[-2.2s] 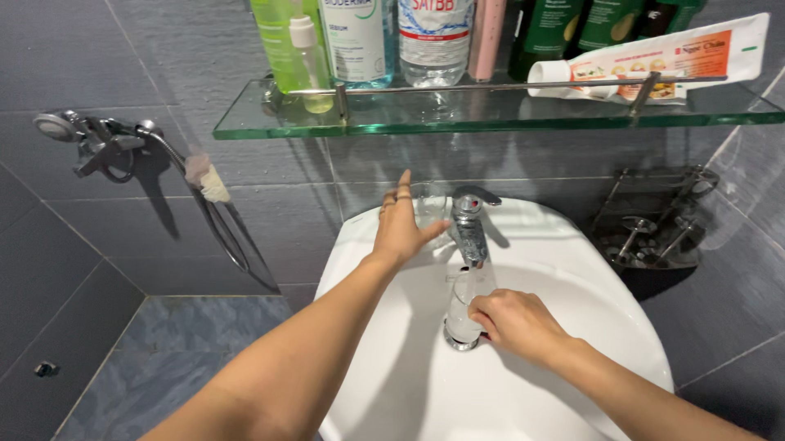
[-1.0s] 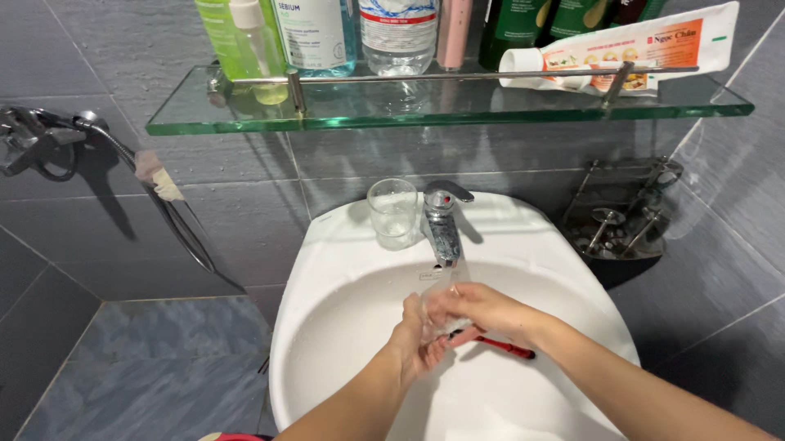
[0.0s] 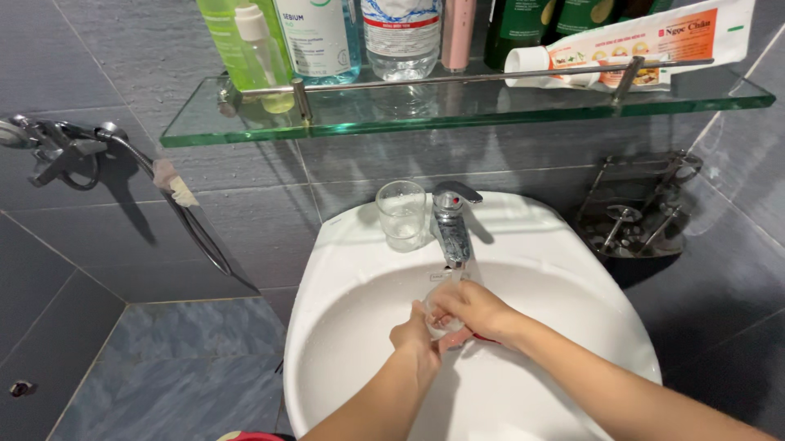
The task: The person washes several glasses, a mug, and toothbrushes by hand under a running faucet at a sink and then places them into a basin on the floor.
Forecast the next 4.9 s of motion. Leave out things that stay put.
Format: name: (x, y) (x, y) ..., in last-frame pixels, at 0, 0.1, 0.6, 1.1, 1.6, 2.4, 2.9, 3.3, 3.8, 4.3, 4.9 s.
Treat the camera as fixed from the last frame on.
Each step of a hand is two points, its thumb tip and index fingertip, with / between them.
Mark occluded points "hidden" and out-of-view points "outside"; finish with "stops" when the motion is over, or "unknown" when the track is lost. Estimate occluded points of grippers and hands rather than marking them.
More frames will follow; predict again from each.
clear drinking glass: (444, 311) (443, 318) (448, 311) (439, 310) (431, 310) (436, 307) (442, 315) (429, 302) (437, 319) (447, 325) (449, 324)
left hand: (416, 300)/(432, 312) (416, 301)/(429, 317) (425, 294)/(451, 303) (422, 294)/(448, 308) (409, 295)/(417, 308) (410, 292)/(440, 306) (421, 293)/(421, 303) (397, 295)/(424, 307) (420, 305)/(452, 321) (431, 313)/(460, 332) (434, 310)/(459, 329)
right hand: (438, 297)/(434, 308) (442, 309)/(437, 317) (462, 279)/(445, 299) (457, 321)/(459, 331) (448, 272)/(436, 295) (447, 281)/(444, 309) (463, 280)/(460, 306) (451, 300)/(449, 301) (437, 270)/(425, 286) (443, 285)/(433, 294) (455, 282)/(435, 290)

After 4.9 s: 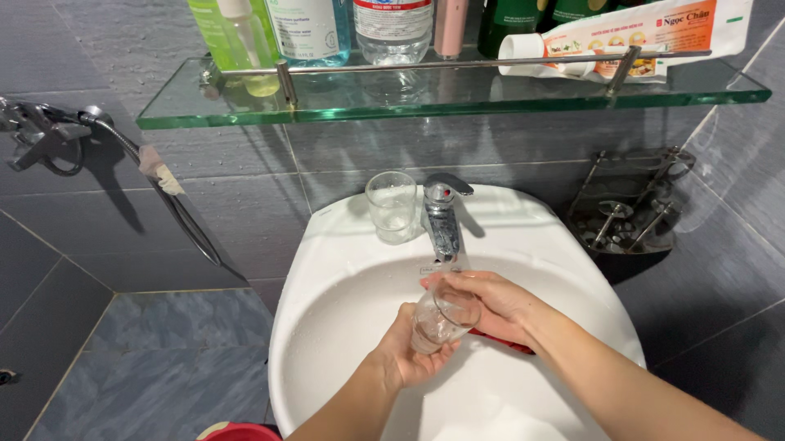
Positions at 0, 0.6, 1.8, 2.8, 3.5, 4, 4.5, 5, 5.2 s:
clear drinking glass: (442, 316) (437, 319) (430, 297) (441, 302) (429, 297) (457, 323) (449, 339) (469, 345) (480, 350)
left hand: (426, 303)/(452, 322) (422, 309)/(442, 328) (412, 282)/(429, 294) (410, 278)/(432, 291) (408, 302)/(432, 306) (424, 308)/(463, 327) (442, 312)/(425, 317) (498, 357)/(460, 313) (504, 357)/(469, 315)
right hand: (448, 274)/(428, 282) (449, 276)/(433, 281) (442, 275)/(426, 283) (439, 276)/(429, 297) (447, 319)/(443, 310) (461, 356)/(460, 350) (477, 376)/(476, 362) (452, 388)/(475, 324) (460, 387)/(485, 333)

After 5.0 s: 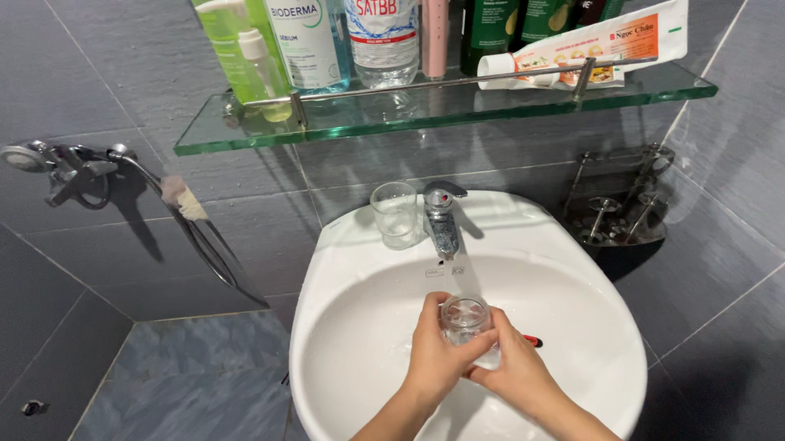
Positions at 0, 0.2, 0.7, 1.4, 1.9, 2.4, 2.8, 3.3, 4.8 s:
clear drinking glass: (467, 328) (477, 334) (512, 342) (708, 182) (670, 166) (656, 174) (654, 182) (641, 190) (641, 190)
clear drinking glass: (396, 214) (396, 214) (396, 214) (396, 214) (393, 209) (416, 300) (438, 306) (461, 302) (449, 296)
left hand: (493, 335)/(457, 301) (497, 333)/(465, 302) (418, 299)/(410, 293) (418, 215)/(359, 182) (418, 206)/(376, 191) (444, 310)/(393, 274) (465, 319)/(415, 284) (485, 317)/(446, 286) (424, 282)/(448, 294)
right hand: (455, 372)/(473, 313) (463, 371)/(483, 321) (488, 353)/(511, 313) (657, 201)/(722, 189) (641, 197)/(693, 183) (631, 207)/(682, 190) (622, 204)/(692, 200) (630, 213)/(700, 196) (457, 268)/(451, 285)

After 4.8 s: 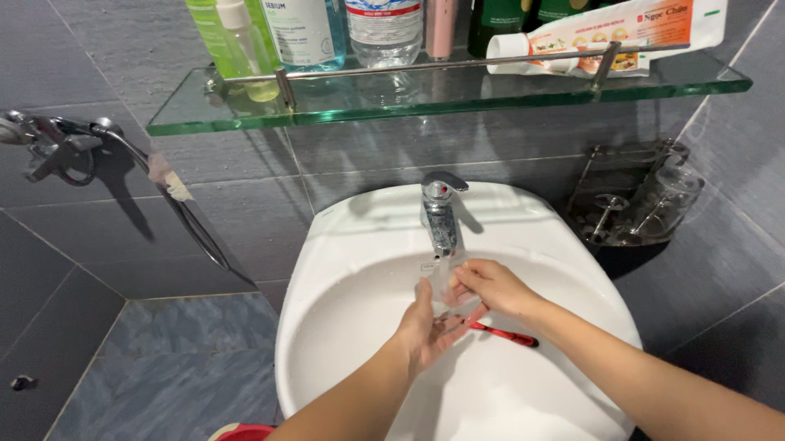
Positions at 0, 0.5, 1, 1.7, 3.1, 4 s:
left hand: (423, 282)/(448, 294) (413, 300)/(433, 308) (415, 276)/(445, 289) (411, 288)/(430, 302) (419, 294)/(445, 310) (425, 275)/(450, 303)
right hand: (458, 269)/(452, 286) (433, 308)/(438, 320) (445, 272)/(435, 286) (447, 267)/(433, 291) (431, 299)/(450, 326) (435, 321)/(429, 318)

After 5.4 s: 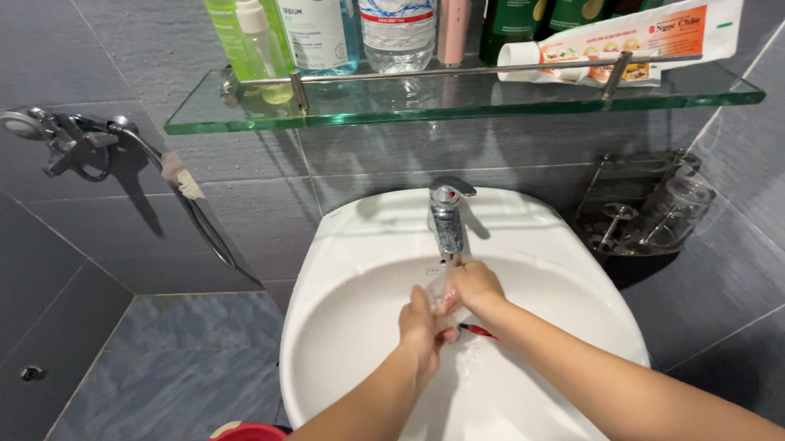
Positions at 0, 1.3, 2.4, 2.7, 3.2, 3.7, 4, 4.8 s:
clear drinking glass: (443, 300) (431, 298) (457, 295) (449, 305) (453, 299) (428, 325) (436, 340) (486, 364)
left hand: (418, 287)/(441, 298) (425, 295)/(443, 311) (428, 279)/(453, 296) (425, 284)/(455, 300) (425, 283)/(442, 299) (416, 288)/(398, 305) (434, 303)/(405, 300) (510, 362)/(473, 327)
right hand: (453, 269)/(446, 293) (428, 305)/(430, 301) (449, 314)/(453, 311) (444, 263)/(454, 300) (489, 234)/(482, 215) (493, 229)/(472, 202) (485, 257)/(481, 201) (459, 392)/(486, 345)

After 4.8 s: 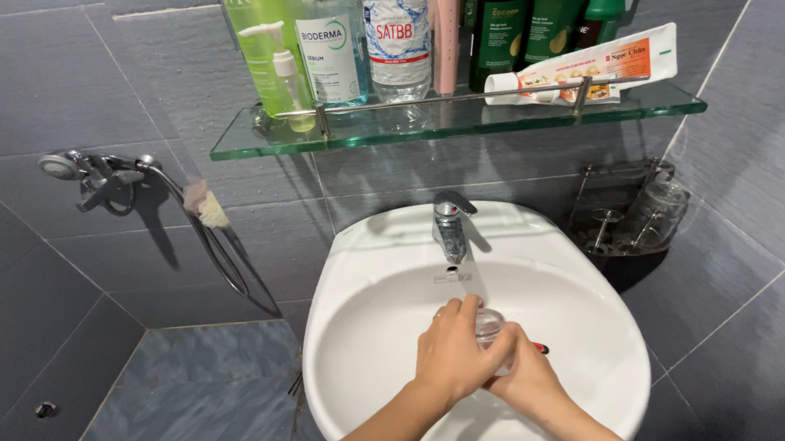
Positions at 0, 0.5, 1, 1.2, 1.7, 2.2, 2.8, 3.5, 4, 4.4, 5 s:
clear drinking glass: (491, 339) (520, 344) (642, 219) (648, 199) (609, 211) (604, 217) (599, 218) (599, 218) (599, 218) (599, 218) hidden
red and black toothbrush: (540, 348) (540, 348) (540, 348) (540, 348) (540, 348) (540, 348) (540, 348) (557, 257) (501, 223) (490, 230) (560, 204)
left hand: (511, 333)/(477, 310) (441, 342)/(432, 337) (444, 342)/(444, 341) (445, 332)/(444, 331) (434, 337)/(435, 334) (428, 342)/(429, 340) (424, 350)/(425, 346) (421, 362)/(422, 357) (410, 362)/(410, 358) (426, 374)/(423, 365) (362, 381)/(362, 358)
right hand: (469, 375)/(490, 334) (497, 346)/(520, 328) (605, 226)/(669, 205) (615, 207)/(682, 183) (584, 218)/(642, 196) (581, 226)/(639, 207) (540, 275)/(544, 271) (575, 290)/(579, 281) (521, 231)/(522, 224) (515, 242)/(517, 230) (528, 323)/(537, 298)

